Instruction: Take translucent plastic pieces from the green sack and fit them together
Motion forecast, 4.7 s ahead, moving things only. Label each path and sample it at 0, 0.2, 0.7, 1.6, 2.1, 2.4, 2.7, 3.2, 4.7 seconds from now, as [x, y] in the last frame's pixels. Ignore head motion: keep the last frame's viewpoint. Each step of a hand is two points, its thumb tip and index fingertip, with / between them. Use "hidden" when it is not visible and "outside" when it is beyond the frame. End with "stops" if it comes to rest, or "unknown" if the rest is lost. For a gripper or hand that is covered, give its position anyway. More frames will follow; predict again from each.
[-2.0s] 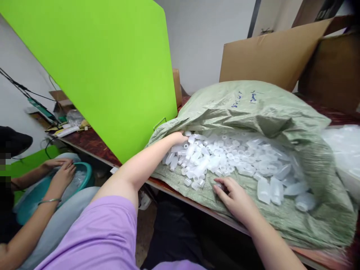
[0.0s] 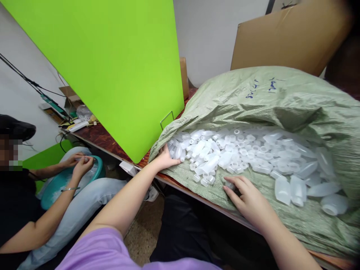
bunch of translucent plastic bottles: hidden hidden [173, 145] [172, 146] [170, 157] [168, 157] [173, 158] [189, 185] [229, 265]
small translucent cap: [229, 184] [229, 184] [229, 184] [230, 185] [232, 183] [231, 182] [232, 182] [226, 190] outside
left hand: [181, 162]/[166, 142] [186, 157]/[169, 139] [178, 156]/[170, 140] [175, 152]/[173, 146] [173, 160]/[169, 152] [174, 162]/[169, 150] [174, 164]/[174, 153] [190, 186]/[192, 174] [227, 268]/[232, 257]
right hand: [226, 187]/[224, 180] [226, 187]/[223, 180] [226, 187]/[223, 181] [227, 187]/[224, 180] [229, 185]/[227, 177] [228, 186]/[226, 177] [227, 185]/[227, 177] [224, 197]/[222, 185] outside/[242, 268]

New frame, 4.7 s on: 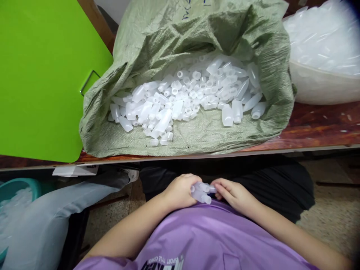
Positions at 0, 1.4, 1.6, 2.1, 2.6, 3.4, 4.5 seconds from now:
bunch of translucent plastic bottles: [201, 193] [192, 182] [189, 180] [185, 181] [188, 173] [192, 170] [193, 178]
small translucent cap: [170, 136] [170, 136] [170, 136] [183, 146] [210, 183] [210, 175] [210, 186]
left hand: [200, 196]/[202, 186] [190, 189]/[194, 179] [189, 193]/[192, 176] [183, 192]/[191, 176] [194, 179]/[194, 174] [198, 178]/[194, 170] [198, 182]/[195, 176]
right hand: [216, 187]/[210, 188] [203, 179]/[202, 182] [182, 147]/[175, 146] [184, 154]/[182, 148] [214, 189]/[204, 185] [210, 180]/[208, 177] [204, 189]/[213, 195]

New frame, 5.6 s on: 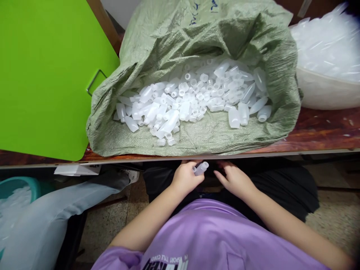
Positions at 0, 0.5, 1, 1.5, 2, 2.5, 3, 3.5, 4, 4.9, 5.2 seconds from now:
bunch of translucent plastic bottles: [200, 169] [202, 182] [198, 182] [207, 199] [205, 197] [210, 190] [210, 189] [209, 186] [193, 178] [195, 189] [203, 188]
small translucent cap: [172, 141] [170, 140] [204, 168] [222, 194] [223, 194] [221, 191] [221, 189] hidden hidden hidden hidden
small translucent cap: [161, 142] [161, 142] [161, 142] [161, 142] [161, 142] [161, 142] [161, 142] [161, 142] [161, 142] [198, 188] [209, 187]
left hand: [203, 174]/[202, 165] [208, 193]/[200, 179] [208, 195]/[206, 179] [215, 198]/[215, 209] [209, 187]/[215, 214] [218, 199]/[213, 196] [221, 203]/[217, 195] [212, 193]/[209, 183] [192, 187]/[197, 171] [209, 203]/[205, 196] [212, 202]/[210, 185]
right hand: [215, 173]/[215, 168] [176, 147]/[173, 146] [204, 173]/[193, 165] [237, 202]/[224, 203] [233, 202]/[220, 203] [226, 191]/[219, 193] [220, 185]/[222, 192] [216, 174]/[217, 185] [199, 164]/[197, 165] [211, 197]/[196, 195] [208, 188]/[212, 194]

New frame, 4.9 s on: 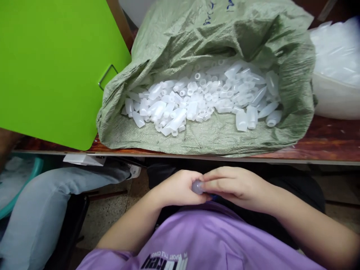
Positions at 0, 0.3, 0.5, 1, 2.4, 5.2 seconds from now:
bunch of translucent plastic bottles: [197, 187] [205, 187] [203, 185] [205, 192] hidden hidden
small translucent cap: [201, 186] [211, 187] [209, 184] [211, 190] hidden hidden
left hand: [210, 202]/[206, 195] [213, 202]/[212, 185] [207, 200]/[209, 181] [208, 206]/[209, 187] [126, 127]/[129, 121] [163, 91]/[158, 75]
right hand: [213, 196]/[198, 192] [210, 187]/[213, 194] [212, 193]/[207, 185] [210, 192]/[207, 189] [182, 133]/[180, 128] [191, 143]/[191, 140]

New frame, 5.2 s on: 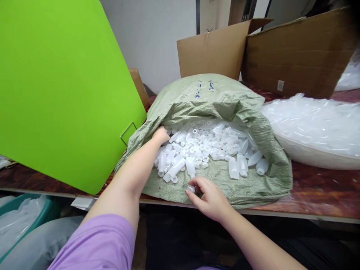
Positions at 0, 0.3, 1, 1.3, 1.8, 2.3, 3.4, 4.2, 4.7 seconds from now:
small translucent cap: [191, 188] [195, 181] [206, 206] [211, 217] [220, 236] hidden hidden hidden hidden
bunch of translucent plastic bottles: hidden [172, 135] [199, 195] [217, 234] [216, 242] [216, 230] [224, 263] outside [226, 257]
left hand: [168, 140]/[165, 130] [169, 147]/[173, 134] unknown
right hand: [189, 192]/[190, 188] [193, 186]/[191, 179] unknown

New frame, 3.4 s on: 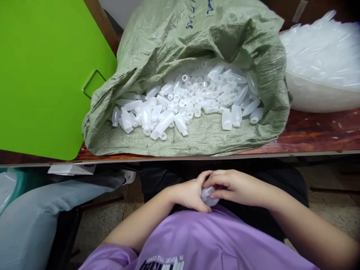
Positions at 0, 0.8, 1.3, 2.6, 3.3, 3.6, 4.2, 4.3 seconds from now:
bunch of translucent plastic bottles: [209, 196] [216, 201] [210, 191] [207, 200] [201, 188] [196, 188] [197, 181] [200, 178]
left hand: [210, 213]/[212, 169] [213, 220]/[220, 186] [212, 213]/[211, 176] [207, 213]/[207, 181] [204, 204]/[210, 184] [200, 204]/[201, 189] [204, 179]/[204, 177] [205, 172]/[206, 173]
right hand: [212, 195]/[204, 194] [212, 191]/[215, 198] [210, 189]/[207, 189] [206, 197]/[208, 199] [199, 132]/[195, 129] [188, 123]/[185, 118] [213, 197]/[210, 192] [214, 193]/[210, 189]

